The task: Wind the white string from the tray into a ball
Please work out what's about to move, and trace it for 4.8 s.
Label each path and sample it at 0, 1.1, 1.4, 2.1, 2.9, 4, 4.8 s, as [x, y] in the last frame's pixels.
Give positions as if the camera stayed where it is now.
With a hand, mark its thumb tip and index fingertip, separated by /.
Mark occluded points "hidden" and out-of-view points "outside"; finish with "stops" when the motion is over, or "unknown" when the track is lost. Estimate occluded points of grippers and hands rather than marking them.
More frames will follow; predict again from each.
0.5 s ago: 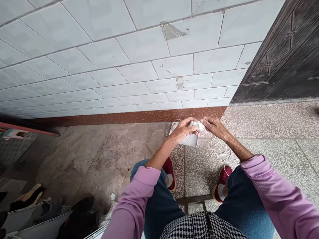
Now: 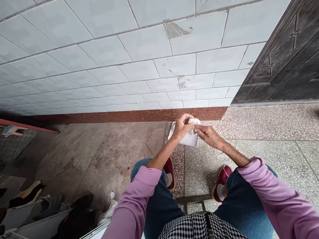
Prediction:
ball of white string: [194, 123] [202, 125] [198, 123] [192, 121] [190, 122] [158, 114] [189, 121]
left hand: [198, 124]/[193, 119] [199, 125]/[197, 121] [195, 122]/[194, 117] [193, 119]/[191, 122] [191, 119]/[190, 121] [157, 105]/[161, 106] [189, 119]/[188, 121]
right hand: [193, 129]/[196, 135] [200, 118]/[205, 125] [198, 120]/[205, 128] [199, 124]/[202, 129] [196, 124]/[197, 131] [245, 113]/[246, 116] [197, 119]/[197, 125]

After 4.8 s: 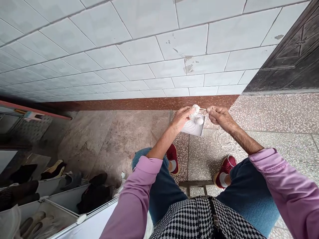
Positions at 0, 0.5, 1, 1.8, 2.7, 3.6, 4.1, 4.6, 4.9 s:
ball of white string: [195, 110] [200, 112] [202, 117] [204, 118] [197, 119] [196, 117] [196, 118] [191, 117] [190, 119]
left hand: [196, 108]/[194, 111] [201, 113]/[199, 108] [203, 120]/[202, 113] [201, 120]/[201, 114] [199, 121]/[198, 116] [198, 115]/[197, 112] [198, 117]/[197, 114] [193, 119]/[196, 115] [190, 123]/[193, 121]
right hand: [205, 109]/[204, 116] [199, 116]/[205, 124] [206, 109]/[214, 116] [203, 110]/[210, 116] [207, 118]/[212, 123] [200, 116]/[203, 110] [207, 111]/[209, 114] [203, 119]/[207, 124] [210, 117]/[218, 120]

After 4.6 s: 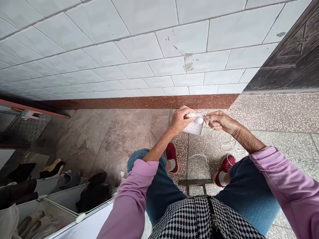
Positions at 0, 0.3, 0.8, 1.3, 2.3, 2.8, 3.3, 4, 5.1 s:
ball of white string: [191, 116] [190, 118] [198, 121] [202, 116] [204, 111] [199, 107] [202, 114] [199, 116] [156, 96]
left hand: [193, 118]/[196, 114] [190, 122]/[193, 120] [201, 123]/[202, 120] [202, 117]/[201, 111] [207, 111]/[204, 109] [202, 109]/[195, 103] [203, 116]/[201, 108] [202, 119]/[198, 110] [151, 94]/[150, 92]
right hand: [203, 118]/[207, 123] [210, 116]/[218, 119] [208, 114]/[203, 109] [203, 110]/[206, 113] [205, 105]/[210, 112] [200, 113]/[207, 120] [205, 107]/[213, 114] [201, 115]/[210, 121] [232, 117]/[236, 119]

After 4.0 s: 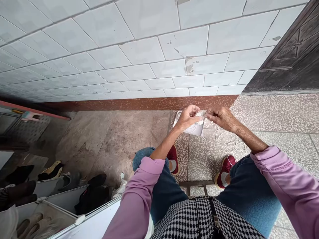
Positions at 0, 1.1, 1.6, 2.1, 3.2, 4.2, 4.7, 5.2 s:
ball of white string: [199, 116] [158, 97] [124, 99] [118, 103] [153, 91] [128, 104] [116, 118] [147, 105]
left hand: [202, 119]/[199, 111] [153, 95]/[152, 93] [118, 99]/[118, 99] [116, 101]/[114, 103] [150, 89]/[149, 89] [124, 104]/[123, 105] [116, 118]/[116, 118] [143, 99]/[144, 100]
right hand: [202, 115]/[210, 121] [232, 117]/[236, 119] unknown

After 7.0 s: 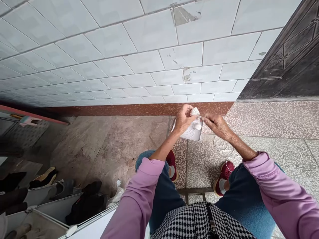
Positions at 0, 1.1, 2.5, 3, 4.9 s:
ball of white string: [195, 113] [203, 118] [199, 115] [204, 124] [133, 107]
left hand: [198, 117]/[193, 110] [204, 122]/[203, 114] [199, 116]/[199, 111] [203, 128]/[204, 122] [134, 106]/[130, 106]
right hand: [200, 118]/[203, 125] [205, 111]/[211, 118] [200, 116]/[206, 123] [203, 116]/[212, 122] [263, 120]/[270, 125]

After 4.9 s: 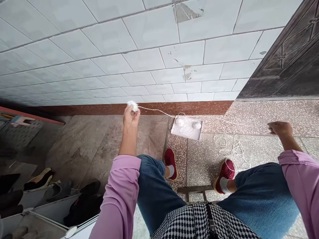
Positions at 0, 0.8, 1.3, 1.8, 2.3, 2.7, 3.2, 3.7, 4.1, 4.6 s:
ball of white string: [133, 106] [194, 106] [204, 114] [197, 106] [206, 114] [199, 105] [205, 113] [207, 112] [198, 108] [204, 108]
left hand: [134, 105]/[130, 104] [197, 110]/[194, 105] [203, 117]/[203, 113] [201, 111]/[195, 104] [205, 117]/[204, 113] [201, 107]/[196, 103] [205, 118]/[203, 110] [208, 116]/[203, 109] [202, 111]/[194, 106] [205, 113]/[201, 106]
right hand: [263, 119]/[269, 123] [197, 114]/[197, 120] [206, 108]/[207, 114] [197, 118]/[198, 124] [210, 106]/[213, 115] [199, 115]/[202, 121] [213, 105]/[215, 114] [207, 107]/[211, 114] [200, 118]/[202, 124] [207, 108]/[210, 117]

